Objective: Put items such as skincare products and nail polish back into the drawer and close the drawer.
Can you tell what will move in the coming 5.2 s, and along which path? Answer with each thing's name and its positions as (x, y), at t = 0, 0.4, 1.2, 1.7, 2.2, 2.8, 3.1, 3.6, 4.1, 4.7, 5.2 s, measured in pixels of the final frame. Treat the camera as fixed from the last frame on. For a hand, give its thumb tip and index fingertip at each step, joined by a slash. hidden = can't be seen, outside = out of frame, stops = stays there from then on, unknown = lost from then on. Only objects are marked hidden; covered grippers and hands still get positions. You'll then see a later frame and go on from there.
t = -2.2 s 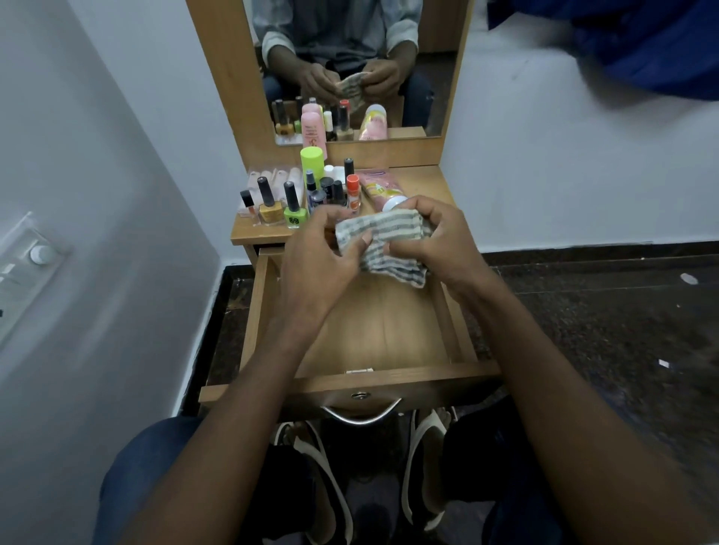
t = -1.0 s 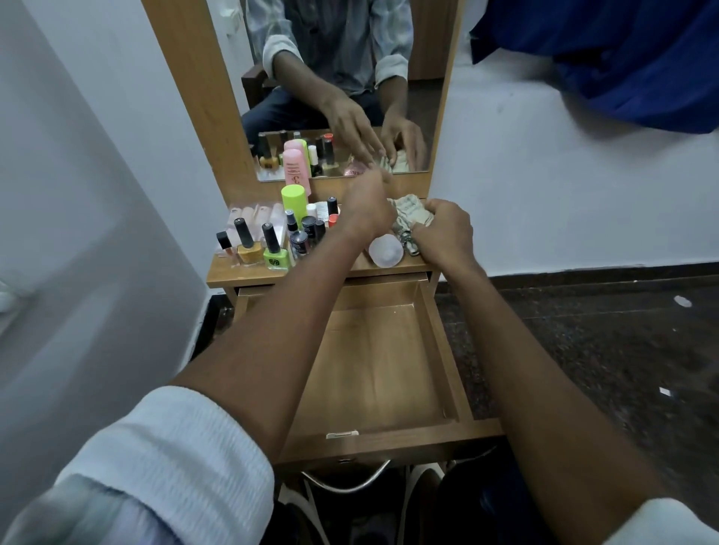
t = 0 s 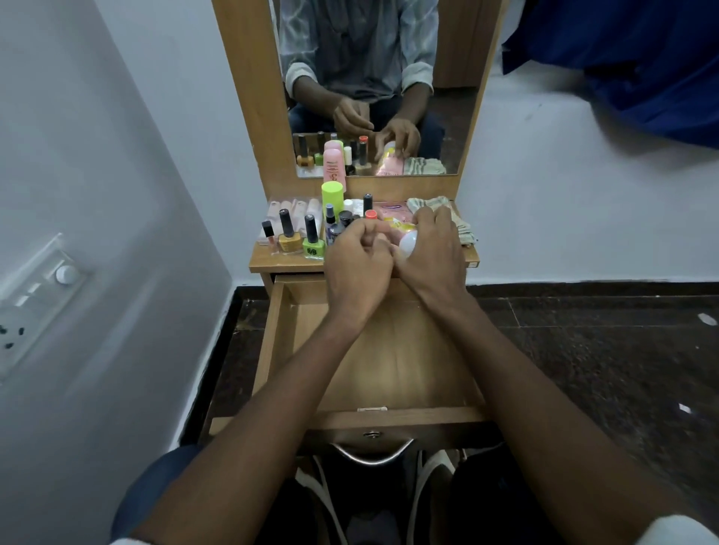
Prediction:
pink Vaseline tube: (397, 225) (396, 225) (412, 268) (425, 356) (440, 373) (427, 339) stops
small pink nail polish with black cap: (271, 236) (271, 236) (271, 236) (271, 236) (271, 236) (271, 236) (271, 236) (270, 237) (288, 254) (298, 292) (304, 302)
green nail polish with black cap: (312, 239) (312, 239) (312, 239) (312, 239) (312, 239) (312, 239) (312, 239) (307, 237) (307, 235) (323, 291) (324, 307)
left hand: (381, 237)/(392, 229) (376, 248)/(388, 247) (415, 275)/(412, 289) (420, 356)/(424, 359) (420, 364)/(414, 371) (328, 272)/(326, 277) (278, 245)/(265, 248) (277, 241)/(270, 245) (296, 261)/(288, 267) (306, 301)/(298, 290) (304, 309)/(304, 298)
right hand: (387, 238)/(417, 222) (395, 243)/(422, 232) (421, 267)/(434, 264) (397, 319)/(396, 315) (418, 346)/(412, 334) (337, 266)/(336, 266) (302, 239)/(305, 229) (303, 229)/(312, 201) (304, 226)/(311, 213) (320, 287)/(321, 279) (322, 305)/(324, 300)

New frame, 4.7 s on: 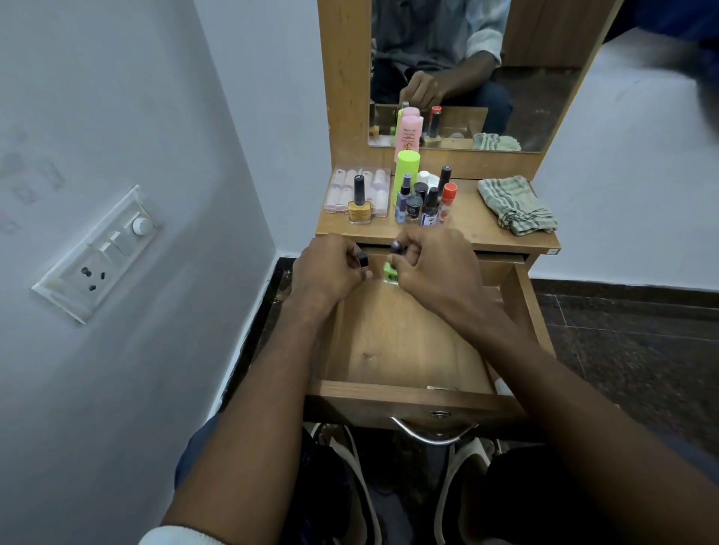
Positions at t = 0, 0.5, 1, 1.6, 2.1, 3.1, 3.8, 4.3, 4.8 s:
small pink nail polish with black cap: (363, 263) (366, 275) (363, 275) (352, 273) (349, 272) (352, 270) hidden hidden hidden
green nail polish with black cap: (393, 264) (386, 282) (379, 280) (369, 276) (364, 276) (367, 270) stops
left hand: (372, 273)/(363, 262) (366, 282)/(366, 270) (363, 283)/(367, 267) (348, 288)/(342, 271) (352, 289)/(342, 274) (353, 277)/(348, 272) (380, 208)/(358, 195) (387, 208)/(375, 202) (389, 221)/(376, 212)
right hand: (391, 259)/(393, 251) (385, 279)/(387, 274) (370, 297)/(373, 284) (355, 287)/(360, 285) (359, 293)/(364, 278) (373, 286)/(377, 281) (408, 217)/(428, 213) (406, 212)/(426, 192) (398, 219)/(417, 209)

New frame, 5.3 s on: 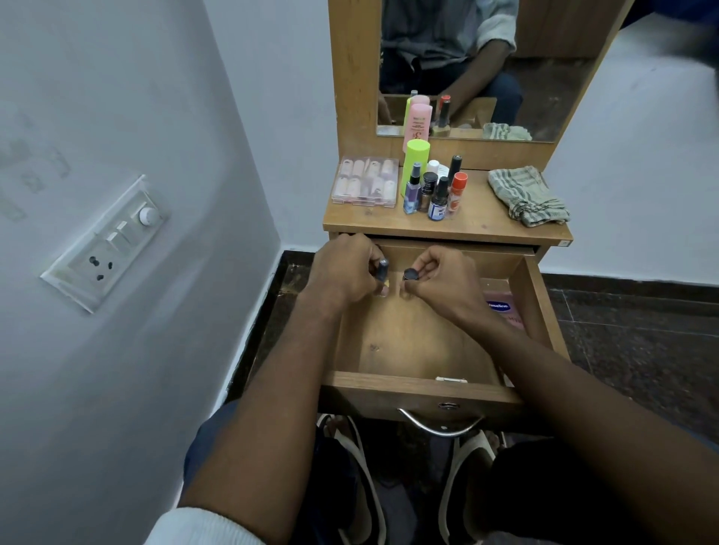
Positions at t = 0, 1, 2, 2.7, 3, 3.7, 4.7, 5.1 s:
mustard yellow nail polish with black cap: (382, 278) (360, 280) stops
clear bottle with dark gray cap: (409, 282) (392, 288) hidden (384, 274) (381, 275) (380, 277) hidden hidden
left hand: (389, 294)/(380, 280) (352, 276)/(348, 265) (352, 274)/(348, 267) (352, 274)/(347, 266) (353, 275)/(348, 265) (362, 256)/(357, 246) (420, 199)/(399, 174) (418, 210)/(402, 185)
right hand: (406, 289)/(413, 276) (381, 298)/(388, 290) (378, 292)/(394, 277) (380, 290)/(381, 275) (379, 291)/(381, 274) (385, 295)/(389, 286) (444, 214)/(454, 196) (450, 215)/(460, 205)

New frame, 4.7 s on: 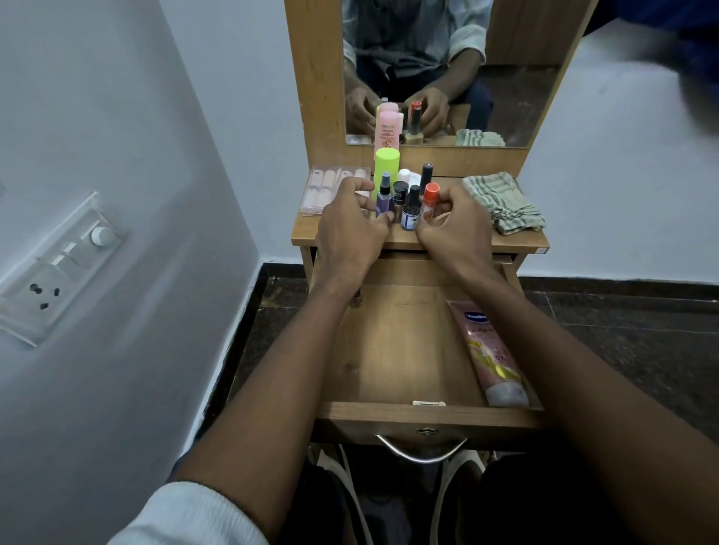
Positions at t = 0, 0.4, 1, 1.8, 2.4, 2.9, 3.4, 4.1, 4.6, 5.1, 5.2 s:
purple spray bottle: (384, 199) (379, 203) (364, 302) (375, 291) (362, 284) stops
small tube with orange cap: (429, 202) (437, 212) (379, 301) (392, 287) (384, 281) (372, 288) (370, 289) (379, 300) (379, 290) (383, 278) (380, 285)
left hand: (392, 210)/(369, 184) (390, 221)/(372, 196) (368, 311)/(364, 300) (335, 278)/(343, 278) (335, 280)/(339, 283) (329, 283)/(333, 279) (330, 282)/(332, 279) (344, 280)/(344, 274) (348, 279)/(346, 275) (344, 270)/(342, 269) (346, 271)/(346, 271)
right hand: (417, 224)/(427, 205) (423, 225)/(432, 215) (377, 319)/(375, 311) (370, 300)/(379, 295) (369, 296)/(376, 285) (366, 313)/(376, 303) (366, 308)/(369, 301) (374, 307)/(380, 302) (373, 307)/(373, 298) (385, 294)/(389, 301) (387, 293)/(392, 298)

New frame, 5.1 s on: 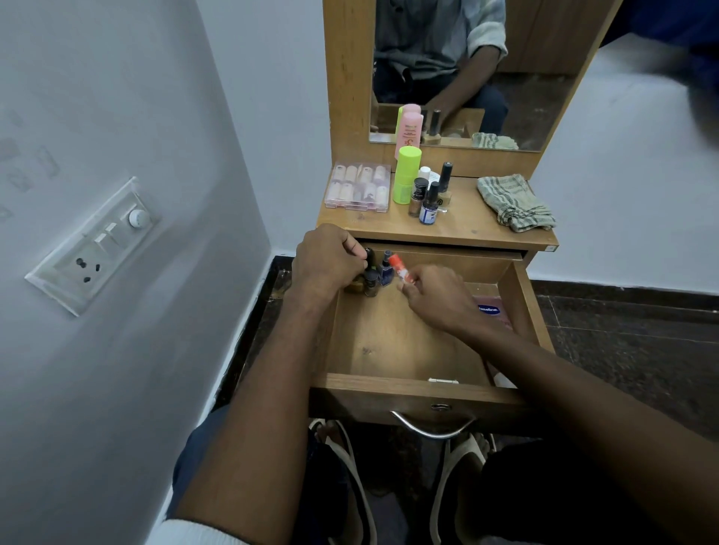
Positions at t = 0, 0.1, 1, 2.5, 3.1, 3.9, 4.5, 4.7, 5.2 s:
small tube with orange cap: (400, 269) (397, 275) (385, 282) (398, 274) stops
brown bottle with black cap: (418, 198) (418, 198) (418, 198) (418, 194) (386, 263) (354, 283) (351, 282) (351, 293) hidden
dark spray bottle with blue-white label: (429, 205) (429, 205) (429, 205) (429, 202) (408, 275) (371, 298) stops
left hand: (364, 259)/(364, 258) (366, 260)/(367, 259) (366, 261)/(367, 260) (414, 201)/(415, 173) (385, 263)/(388, 251) (347, 291)/(355, 278) (350, 290)/(349, 272) (355, 271)/(356, 263) (422, 196)/(420, 164)
right hand: (401, 283)/(404, 290) (403, 282)/(407, 288) (384, 289)/(388, 286) (419, 210)/(426, 215) (399, 286)/(411, 288) (382, 308)/(379, 302) (379, 307)/(380, 300) (384, 294)/(385, 294) (441, 207)/(460, 187)

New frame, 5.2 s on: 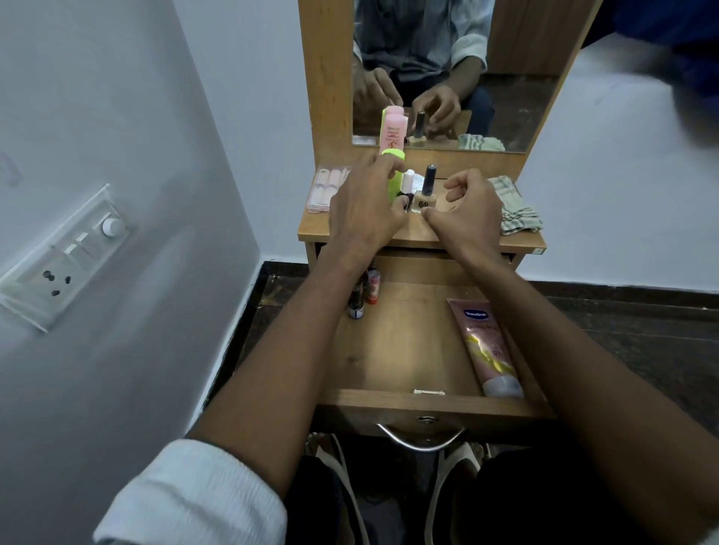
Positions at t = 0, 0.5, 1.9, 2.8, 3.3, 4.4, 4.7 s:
dark red nail polish with white cap: (406, 190) (410, 190) (373, 292) (372, 298) stops
clear nail polish with tall black cap: (426, 191) (427, 192) (389, 282) (392, 275) stops
lime green cylindrical bottle: (393, 173) (393, 173) (393, 173) (393, 173) (395, 169) (397, 289) (396, 291)
left hand: (406, 200)/(402, 167) (405, 181)/(402, 162) (372, 291)/(373, 288) (389, 209)/(390, 203) (406, 176)/(382, 161) (372, 252)/(378, 254) (361, 259)/(367, 263)
right hand: (426, 211)/(444, 190) (420, 204)/(425, 191) (399, 293)/(401, 292) (424, 232)/(414, 224) (406, 197)/(405, 177) (394, 306)/(406, 289) (394, 305)/(401, 283)

